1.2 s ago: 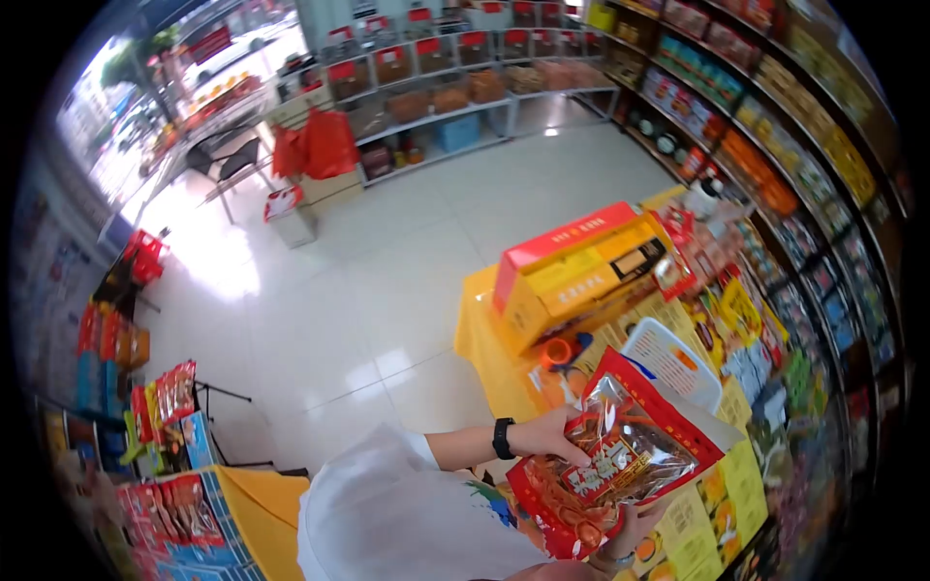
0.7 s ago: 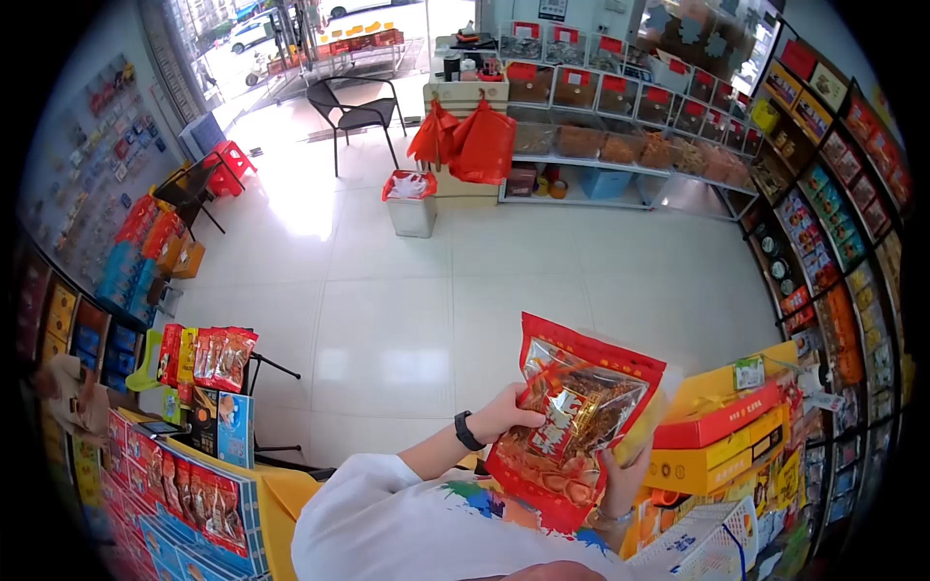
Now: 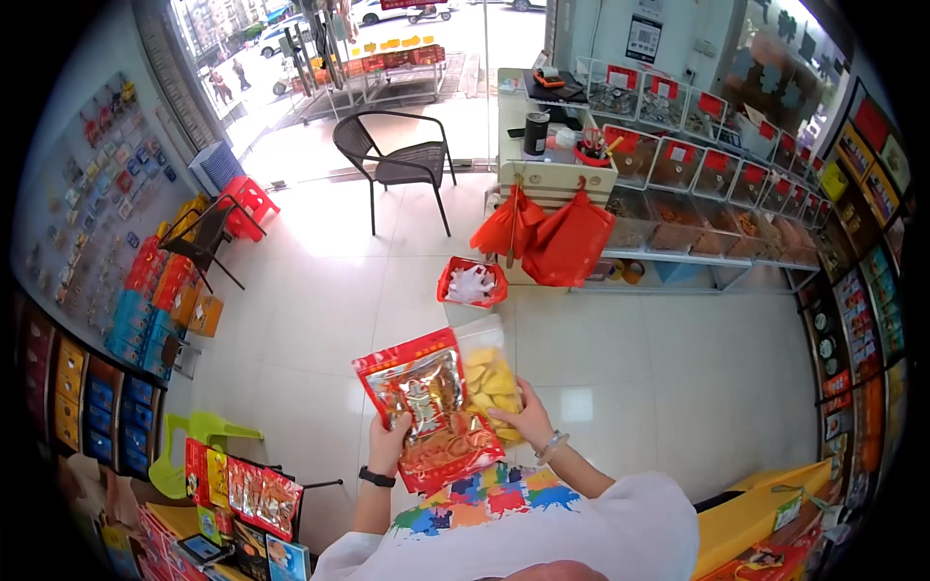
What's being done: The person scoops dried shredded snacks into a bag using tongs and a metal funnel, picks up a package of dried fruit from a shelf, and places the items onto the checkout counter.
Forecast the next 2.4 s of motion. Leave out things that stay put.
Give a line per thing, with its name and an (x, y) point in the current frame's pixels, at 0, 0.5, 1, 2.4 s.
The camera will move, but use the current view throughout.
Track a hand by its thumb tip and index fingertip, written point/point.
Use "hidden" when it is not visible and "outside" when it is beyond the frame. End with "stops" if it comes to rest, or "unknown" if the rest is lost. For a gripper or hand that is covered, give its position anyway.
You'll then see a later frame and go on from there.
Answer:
red and silver snack bag: (429, 410) (355, 227) (383, 128) (508, 91)
clear bag of yellow dried fruit: (490, 383) (399, 221) (430, 135) (514, 86)
left hand: (410, 412)/(406, 402) (342, 219)/(344, 219) (375, 120)/(376, 123) (512, 85)/(513, 83)
right hand: (493, 407)/(514, 374) (395, 237)/(415, 232) (434, 138)/(446, 145) (540, 90)/(547, 94)

